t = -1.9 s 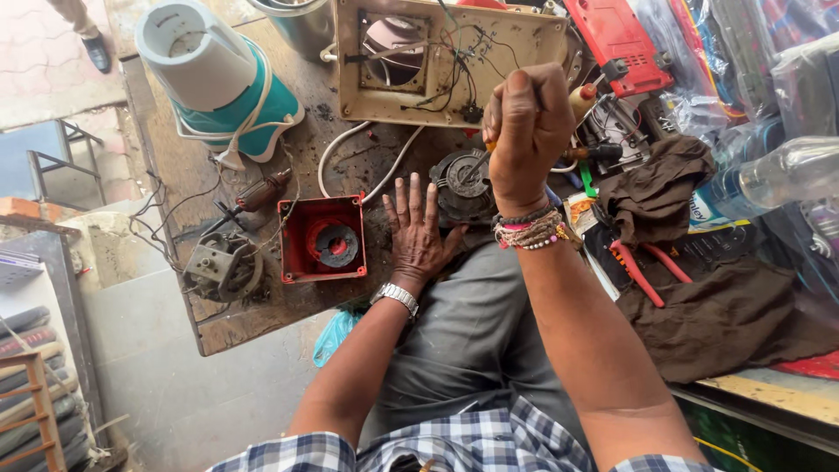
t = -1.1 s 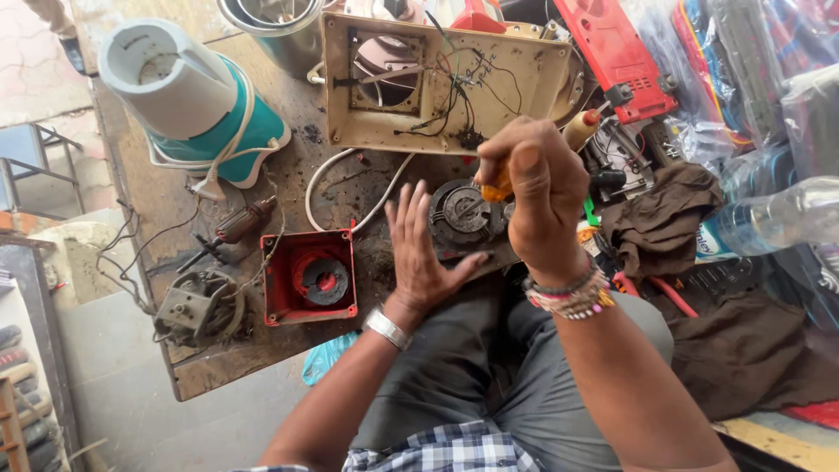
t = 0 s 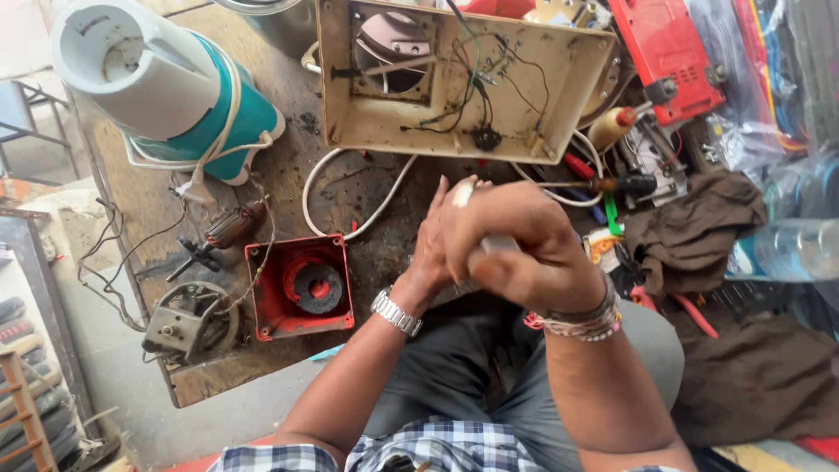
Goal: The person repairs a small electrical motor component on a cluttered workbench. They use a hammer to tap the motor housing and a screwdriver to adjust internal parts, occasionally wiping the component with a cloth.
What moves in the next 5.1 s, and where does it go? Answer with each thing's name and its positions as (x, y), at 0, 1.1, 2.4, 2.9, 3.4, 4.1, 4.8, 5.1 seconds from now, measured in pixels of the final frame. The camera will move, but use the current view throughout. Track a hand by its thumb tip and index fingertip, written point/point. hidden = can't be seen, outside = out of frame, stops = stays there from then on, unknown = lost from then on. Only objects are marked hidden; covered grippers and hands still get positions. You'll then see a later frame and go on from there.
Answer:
orange-handled screwdriver: (498, 245) (615, 213) (635, 212) stops
small green screwdriver: hidden hidden hidden hidden hidden (524, 194) (503, 209) (501, 215)
round dark metal motor housing: (469, 224) (469, 224) (469, 224) (469, 224) (469, 224) (477, 199) (472, 205) (468, 205)
beige plastic casing with wires: (461, 83) (461, 83) (461, 83) (449, 78) (436, 74) stops
left hand: (500, 248)/(486, 187) outside unknown
right hand: (476, 277)/(467, 267) (637, 243)/(646, 229) (547, 220)/(557, 204) (539, 216)/(547, 202) (579, 152)/(621, 107) (521, 200)/(528, 164) (497, 213)/(497, 183) (485, 216)/(493, 200)

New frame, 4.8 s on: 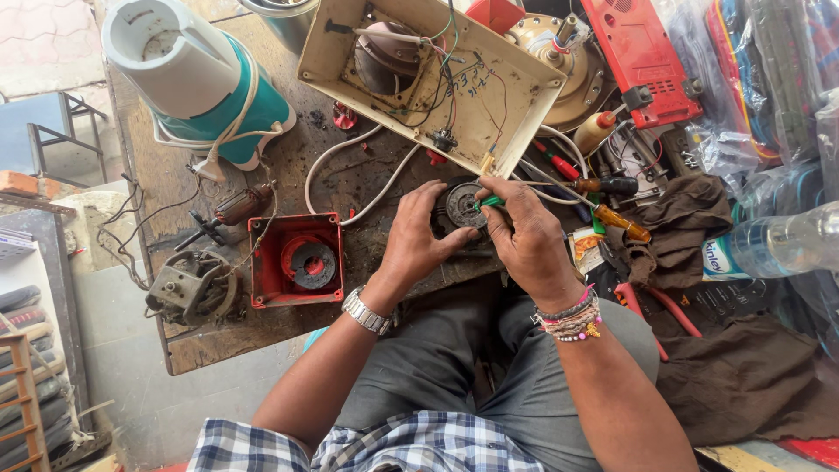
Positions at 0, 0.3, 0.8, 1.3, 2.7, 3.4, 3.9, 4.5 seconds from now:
small green screwdriver: (490, 202) (489, 209) (500, 201) (506, 200) (527, 178) (525, 181) (519, 185) hidden
right hand: (485, 207)/(484, 176) (474, 211)/(481, 195) (486, 198)/(495, 192) (485, 199)/(496, 194) (513, 172)/(523, 169) (507, 176)/(518, 174) (501, 180)/(511, 181) (467, 185)/(483, 175)

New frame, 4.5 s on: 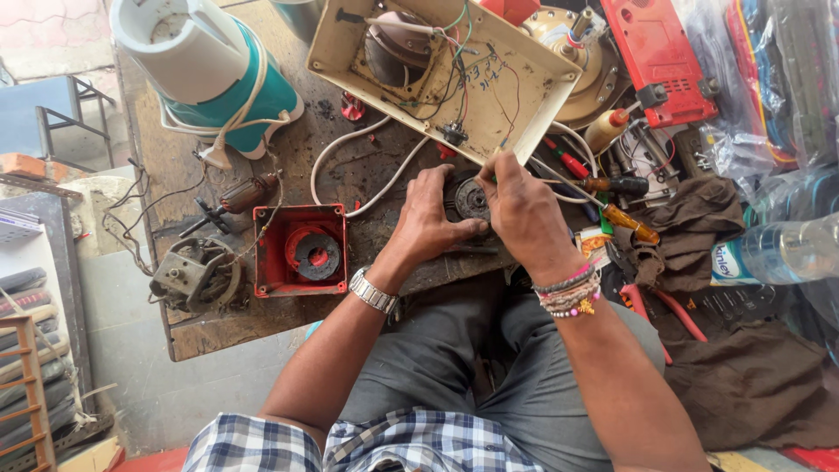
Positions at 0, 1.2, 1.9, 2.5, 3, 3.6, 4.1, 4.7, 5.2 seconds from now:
small green screwdriver: hidden (514, 181) (514, 183) (504, 195) stops
right hand: (478, 177)/(495, 168) (492, 178)/(508, 175) (491, 178)/(508, 175) (489, 199)/(498, 186) (496, 198)/(504, 186) (488, 201)/(495, 190) (490, 197)/(499, 188) (492, 186)/(505, 179) (486, 189)/(505, 181)

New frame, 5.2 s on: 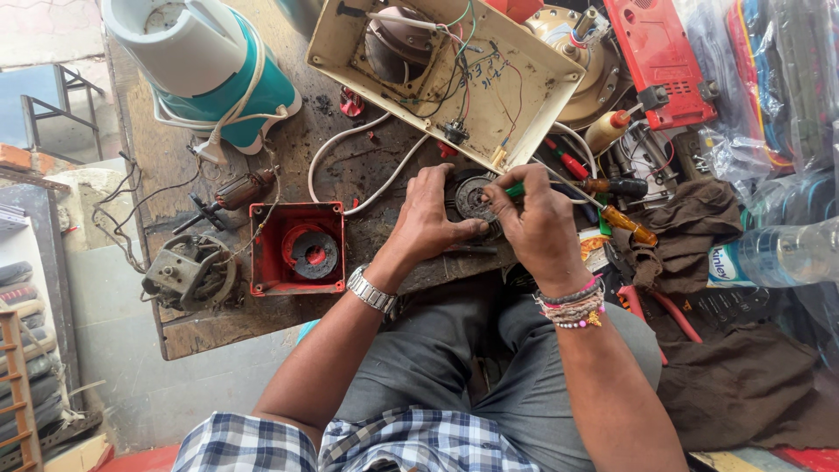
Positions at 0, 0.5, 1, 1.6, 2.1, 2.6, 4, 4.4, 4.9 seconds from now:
small green screwdriver: (513, 191) (537, 186) (532, 189) (534, 187) (535, 187) (534, 186) (541, 186) (545, 190) (547, 189)
right hand: (489, 188)/(509, 180) (511, 181)/(530, 178) (510, 182)/(526, 180) (513, 183)/(527, 180) (511, 183)/(527, 181) (513, 182)/(528, 180) (525, 175)/(541, 175) (526, 181)/(543, 182) (524, 183)/(541, 182)

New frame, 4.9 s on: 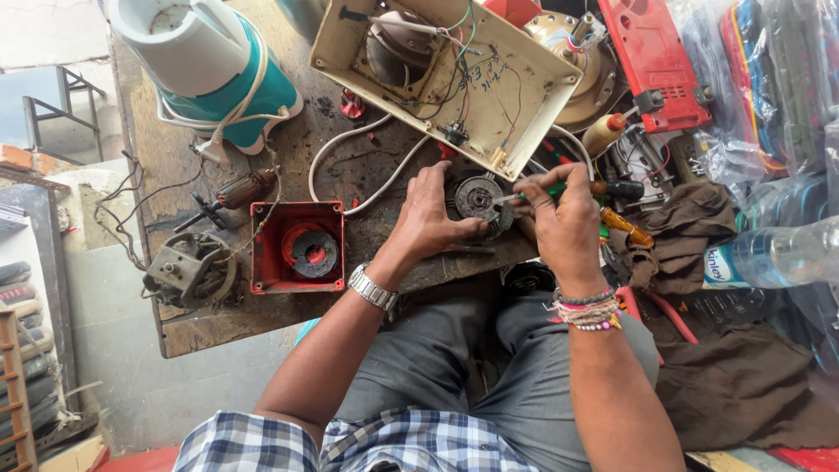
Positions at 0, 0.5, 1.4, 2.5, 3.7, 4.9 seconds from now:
small green screwdriver: (547, 190) (545, 188) (537, 192) (546, 182) (636, 217) (596, 179)
small brown cloth: (682, 233) (682, 233) (682, 233) (682, 233) (719, 228) (492, 197)
round dark metal motor housing: (478, 202) (478, 202) (478, 204) (477, 205) (477, 205) (500, 207)
left hand: (480, 228)/(445, 162) (480, 227)/(446, 161) (481, 228)/(445, 162) (310, 198)/(258, 140) (587, 157)/(599, 155) (486, 217)/(497, 188)
right hand: (524, 183)/(541, 183) (523, 179)/(540, 181) (510, 188)/(531, 185) (539, 175)/(560, 175) (621, 210)/(645, 212) (580, 176)/(593, 159)

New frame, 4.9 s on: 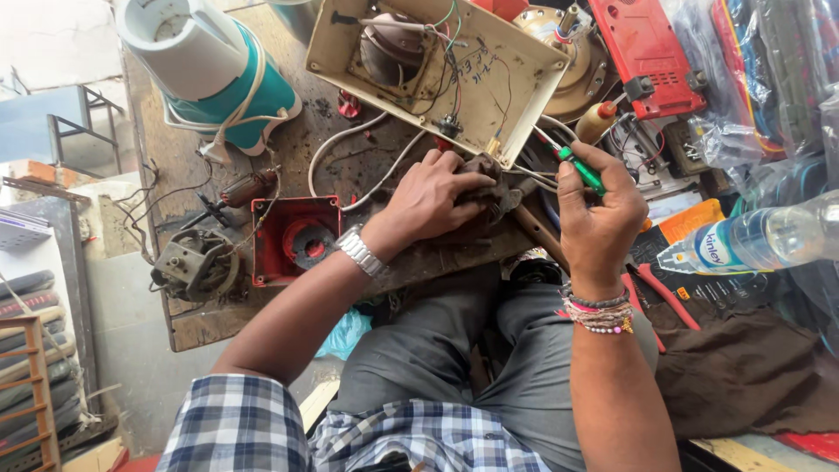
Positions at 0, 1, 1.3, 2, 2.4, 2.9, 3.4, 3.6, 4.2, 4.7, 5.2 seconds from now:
small green screwdriver: (581, 168) (541, 181) (526, 195) (520, 186) (523, 185) (521, 185) (518, 185) (516, 186) (514, 191) (526, 188) (516, 190)
small brown cloth: (482, 190) (394, 174) (439, 191) (439, 196) stops
left hand: (479, 211)/(488, 182) (467, 184)/(459, 157) (447, 165)/(435, 156) (452, 176)/(446, 158) stops
right hand: (565, 165)/(578, 148) (528, 176)/(538, 164) (506, 190)/(516, 186) (512, 187)/(513, 177) (519, 184)/(514, 177) (516, 185)/(511, 176) (514, 184)/(509, 176) (511, 187)/(508, 178) (507, 192)/(506, 180) (520, 195)/(521, 182) (517, 198)/(514, 183)

